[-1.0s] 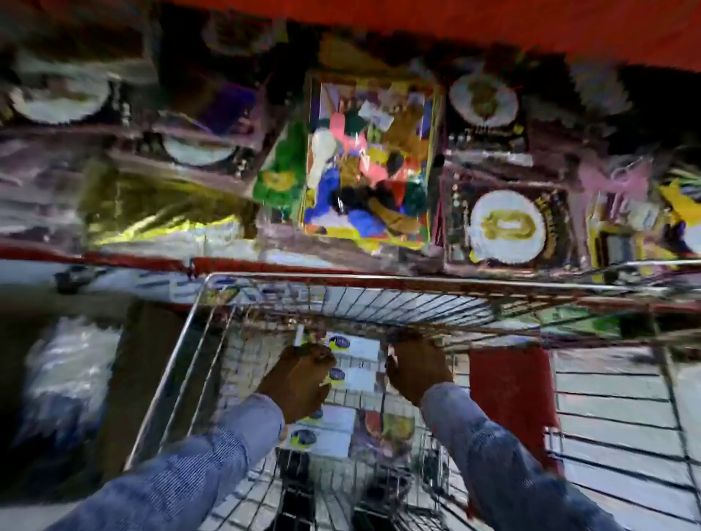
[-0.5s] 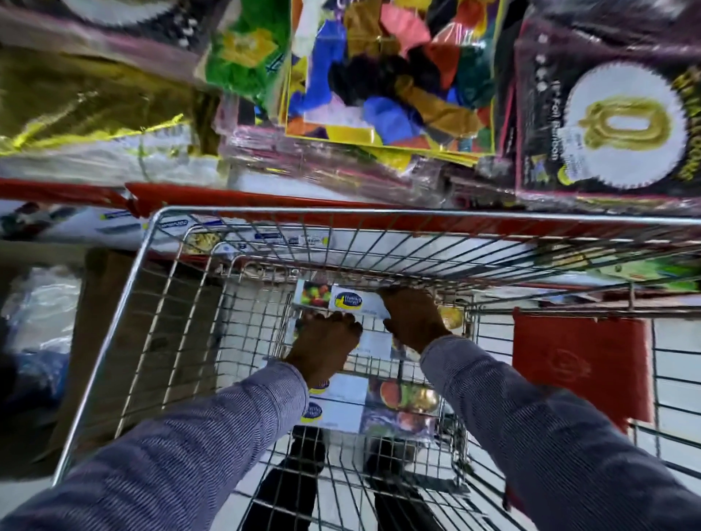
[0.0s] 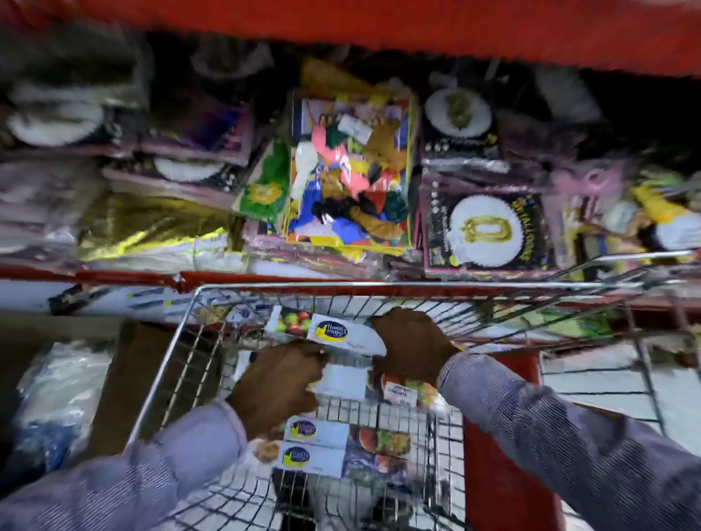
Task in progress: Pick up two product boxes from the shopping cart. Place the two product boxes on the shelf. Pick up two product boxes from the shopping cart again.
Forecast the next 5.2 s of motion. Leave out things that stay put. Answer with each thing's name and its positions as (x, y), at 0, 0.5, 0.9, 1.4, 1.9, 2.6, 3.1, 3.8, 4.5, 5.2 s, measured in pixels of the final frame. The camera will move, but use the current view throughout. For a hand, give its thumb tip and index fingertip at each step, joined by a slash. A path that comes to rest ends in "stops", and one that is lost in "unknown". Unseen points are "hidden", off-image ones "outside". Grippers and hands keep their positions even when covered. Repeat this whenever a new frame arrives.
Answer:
light blue cling film box: (367, 339) outside outside outside outside outside stops
light blue cling film box: (342, 383) (417, 180) outside outside outside outside outside outside hidden hidden
left hand: (306, 399)/(316, 374) (359, 243)/(363, 101) unknown
right hand: (373, 361)/(374, 342) (520, 86)/outside outside outside outside outside outside outside (396, 398)/(405, 359) (352, 438)/(346, 410)

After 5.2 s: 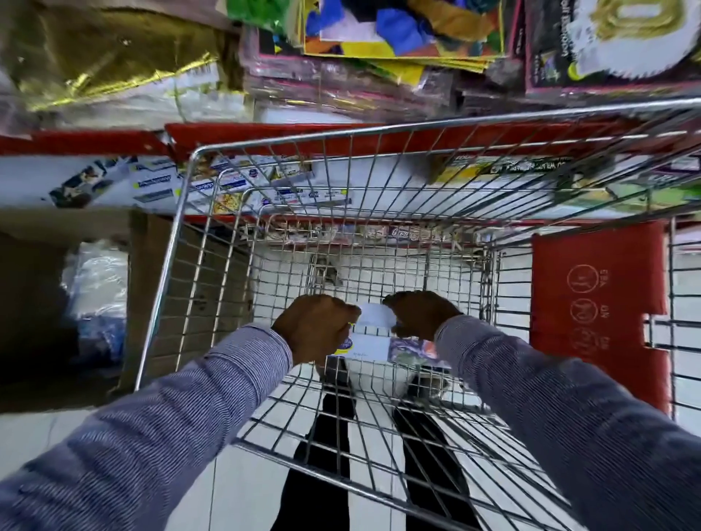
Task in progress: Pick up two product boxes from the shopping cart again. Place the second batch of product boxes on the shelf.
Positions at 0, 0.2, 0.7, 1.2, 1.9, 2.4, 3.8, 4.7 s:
light blue cling film box: (381, 317) (397, 296) (429, 251) hidden hidden hidden hidden hidden
light blue cling film box: (370, 348) (379, 353) (375, 342) (515, 146) hidden hidden hidden hidden
left hand: (347, 325)/(351, 321) (352, 346)/(349, 340) (354, 340)/(365, 324) (461, 256)/(466, 88) unknown
right hand: (396, 327)/(388, 300) (410, 315)/(403, 280) (438, 277)/(439, 232) unknown

